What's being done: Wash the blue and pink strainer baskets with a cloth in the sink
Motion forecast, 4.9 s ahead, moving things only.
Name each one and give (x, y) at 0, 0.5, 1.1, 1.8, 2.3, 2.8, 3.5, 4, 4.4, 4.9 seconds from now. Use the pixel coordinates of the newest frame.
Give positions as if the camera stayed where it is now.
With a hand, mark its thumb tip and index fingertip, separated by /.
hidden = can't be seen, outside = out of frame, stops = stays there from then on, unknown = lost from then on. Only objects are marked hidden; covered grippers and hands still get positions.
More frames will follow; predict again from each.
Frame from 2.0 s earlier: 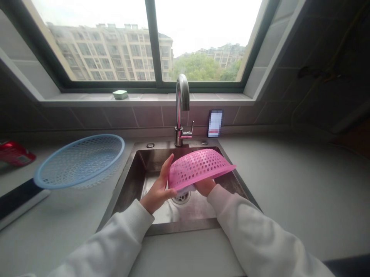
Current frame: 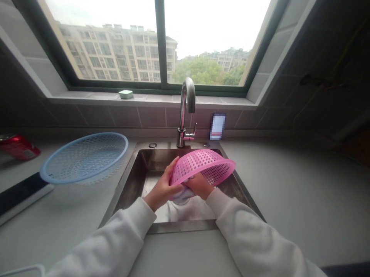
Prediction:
left hand: (185, 185)/(179, 157) (183, 189)/(181, 159) (174, 183)/(176, 156) (181, 179)/(180, 159) (185, 184)/(180, 158) (181, 185)/(178, 157) (187, 184)/(184, 159) (185, 184)/(182, 158) (186, 185)/(183, 159) (184, 183)/(182, 158)
right hand: (177, 180)/(176, 171) (177, 180)/(176, 168) (181, 175)/(180, 166) (178, 177)/(178, 169) (176, 180)/(177, 172) (180, 175)/(180, 168) (181, 173)/(179, 166) (179, 176)/(179, 169) (181, 173)/(179, 166) (177, 181)/(178, 176)

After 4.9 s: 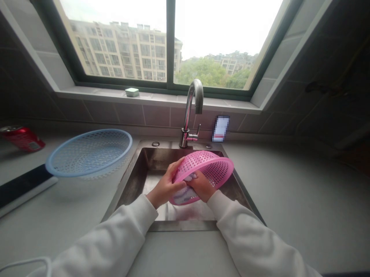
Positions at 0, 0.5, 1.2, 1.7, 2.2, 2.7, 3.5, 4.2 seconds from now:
white cloth: (184, 191) (185, 192) (191, 185) (191, 185) (188, 189) (185, 190) (186, 187) (194, 179)
right hand: (180, 180)/(181, 175) (182, 178)/(181, 169) (188, 169)/(185, 166) (189, 170)/(188, 166) (184, 174)/(184, 166) (181, 179)/(182, 175) (183, 175)/(184, 170) (193, 167)/(191, 163)

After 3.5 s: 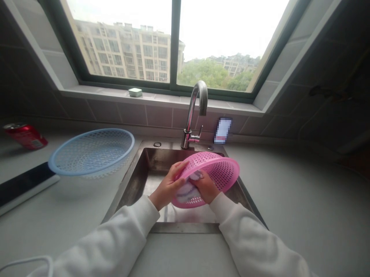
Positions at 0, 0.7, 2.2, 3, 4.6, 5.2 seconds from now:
white cloth: (188, 189) (196, 181) (186, 195) (187, 194) (199, 185) hidden
left hand: (186, 178)/(190, 163) (185, 179)/(187, 161) (187, 185)/(191, 166) (191, 187)/(191, 164) (194, 187)/(192, 163) (194, 190)/(193, 164)
right hand: (186, 176)/(186, 171) (195, 169)/(193, 165) (182, 181)/(183, 172) (183, 179)/(182, 167) (193, 168)/(190, 161) unknown

